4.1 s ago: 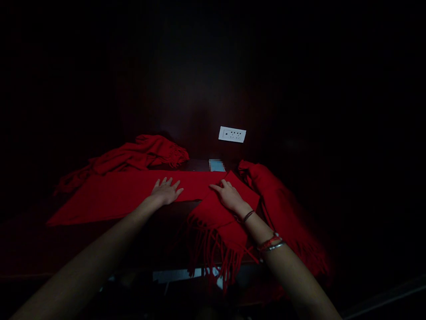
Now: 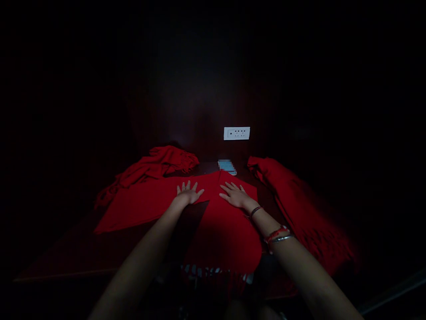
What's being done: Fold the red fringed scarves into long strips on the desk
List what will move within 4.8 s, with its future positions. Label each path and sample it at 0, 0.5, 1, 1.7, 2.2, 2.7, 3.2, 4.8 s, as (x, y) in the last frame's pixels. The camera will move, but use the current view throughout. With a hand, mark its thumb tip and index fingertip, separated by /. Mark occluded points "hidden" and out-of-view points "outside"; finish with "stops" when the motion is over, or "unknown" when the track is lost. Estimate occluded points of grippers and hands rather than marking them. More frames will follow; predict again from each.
left hand: (204, 190)/(196, 183) (215, 193)/(208, 185) (217, 197)/(212, 187) (205, 198)/(203, 198) (219, 203)/(212, 189) (212, 198)/(208, 186) unknown
right hand: (219, 194)/(221, 186) (223, 188)/(225, 178) (233, 182)/(235, 177) (225, 189)/(226, 182) unknown

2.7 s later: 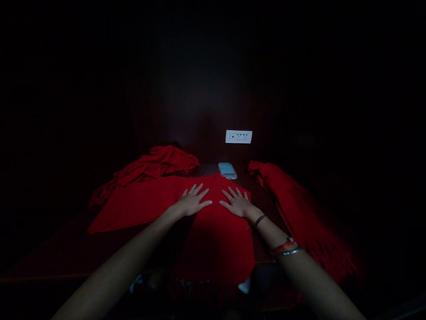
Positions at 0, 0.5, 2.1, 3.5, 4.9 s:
red fringed scarf: (205, 204) hidden (203, 208) (227, 219) (223, 212)

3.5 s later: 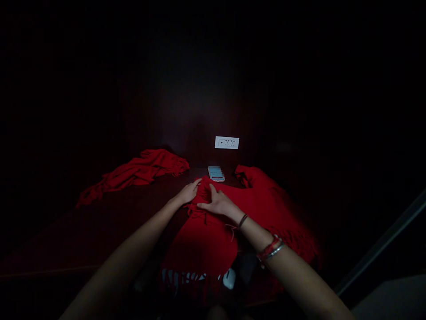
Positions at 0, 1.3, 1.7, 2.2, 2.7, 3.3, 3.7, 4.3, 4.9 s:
red fringed scarf: (213, 218) (210, 211) stops
left hand: (198, 187)/(202, 179) (194, 193)/(193, 187) (193, 191)/(192, 185) (187, 190)/(186, 185) (185, 188)/(182, 182) (187, 185)/(181, 179) (187, 191)/(187, 176) (184, 201)/(192, 192) (199, 194)/(196, 186)

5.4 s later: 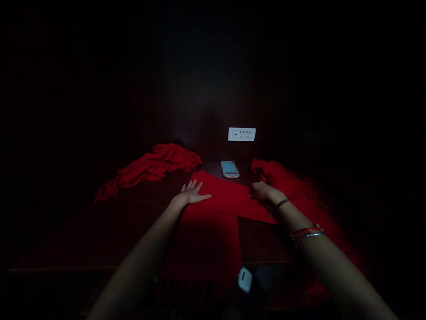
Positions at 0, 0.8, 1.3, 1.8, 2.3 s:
left hand: (210, 196)/(201, 183) (211, 193)/(206, 183) (191, 180)/(191, 175) (191, 209)/(195, 184) (191, 210)/(196, 190)

